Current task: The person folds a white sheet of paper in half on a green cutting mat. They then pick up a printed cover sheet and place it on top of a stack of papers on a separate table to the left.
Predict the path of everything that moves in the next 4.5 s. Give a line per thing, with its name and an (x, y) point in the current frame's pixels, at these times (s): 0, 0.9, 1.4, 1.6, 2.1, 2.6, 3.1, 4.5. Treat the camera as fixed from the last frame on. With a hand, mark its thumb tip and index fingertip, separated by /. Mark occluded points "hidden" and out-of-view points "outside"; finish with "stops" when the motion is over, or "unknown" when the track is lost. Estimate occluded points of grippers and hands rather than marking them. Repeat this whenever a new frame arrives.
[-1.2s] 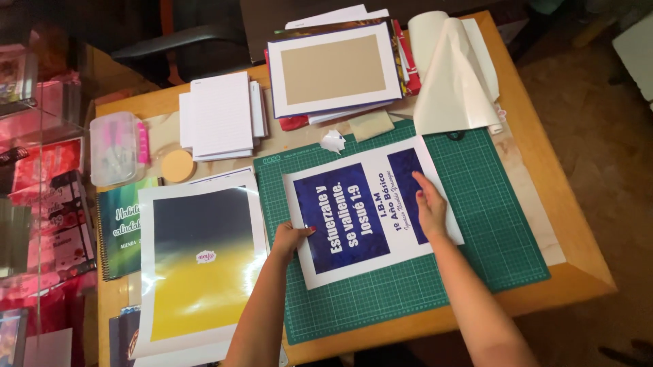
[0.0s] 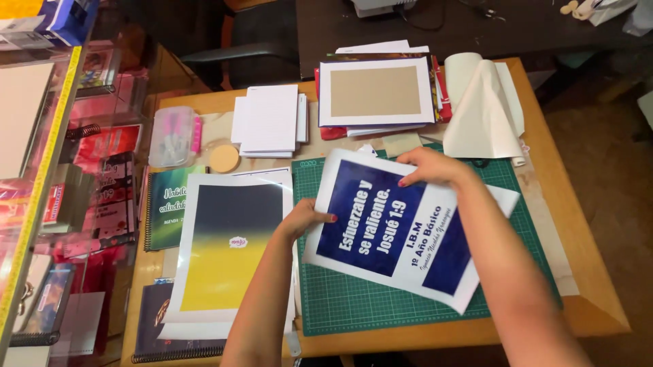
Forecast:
blue and white printed cover sheet with cardboard backing: (404, 226) (407, 193) (395, 228) (395, 228) (393, 229) (392, 229) (391, 229) (405, 217)
left hand: (341, 222)/(335, 215) (354, 227)/(350, 224) (346, 247)/(341, 245) (343, 247)/(338, 244) (340, 249)/(337, 243) (340, 248)/(335, 245) (338, 247)/(334, 245) (352, 247)/(359, 244)
right hand: (398, 187)/(393, 172) (429, 226)/(441, 218) (403, 226)/(421, 209) (339, 233)/(345, 210) (413, 181)/(426, 165) (359, 215)/(370, 192) (380, 230)/(388, 208) (456, 194)/(465, 184)

